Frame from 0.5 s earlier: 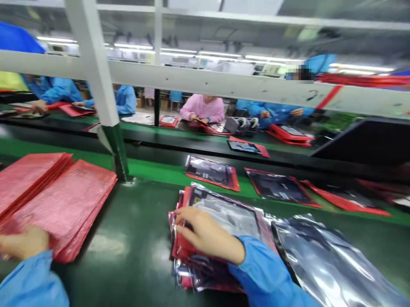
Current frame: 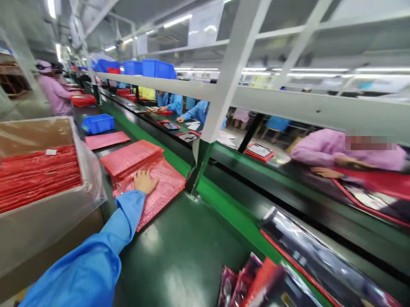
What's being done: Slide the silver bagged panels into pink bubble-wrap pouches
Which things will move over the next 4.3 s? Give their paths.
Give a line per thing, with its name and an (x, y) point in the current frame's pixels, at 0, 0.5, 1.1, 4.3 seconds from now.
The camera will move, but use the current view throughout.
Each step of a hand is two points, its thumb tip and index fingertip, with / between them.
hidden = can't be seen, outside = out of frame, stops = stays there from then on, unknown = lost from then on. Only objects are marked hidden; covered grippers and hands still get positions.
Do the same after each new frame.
silver bagged panel: (311, 256) (315, 235) (219, 250) hidden
pink bubble-wrap pouch: (298, 269) (341, 270) outside (179, 237)
left hand: (145, 185)/(142, 179) (182, 210)/(178, 202) (220, 254)/(235, 270) (166, 305)/(174, 286)

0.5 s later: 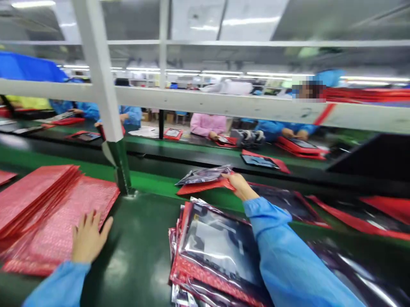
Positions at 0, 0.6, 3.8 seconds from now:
silver bagged panel: (204, 176) (160, 225) hidden
pink bubble-wrap pouch: (206, 186) (197, 242) (127, 244)
left hand: (115, 217)/(110, 213) (151, 226)/(164, 229) outside/(126, 288)
right hand: (220, 170)/(220, 174) (180, 256)/(177, 264) unknown

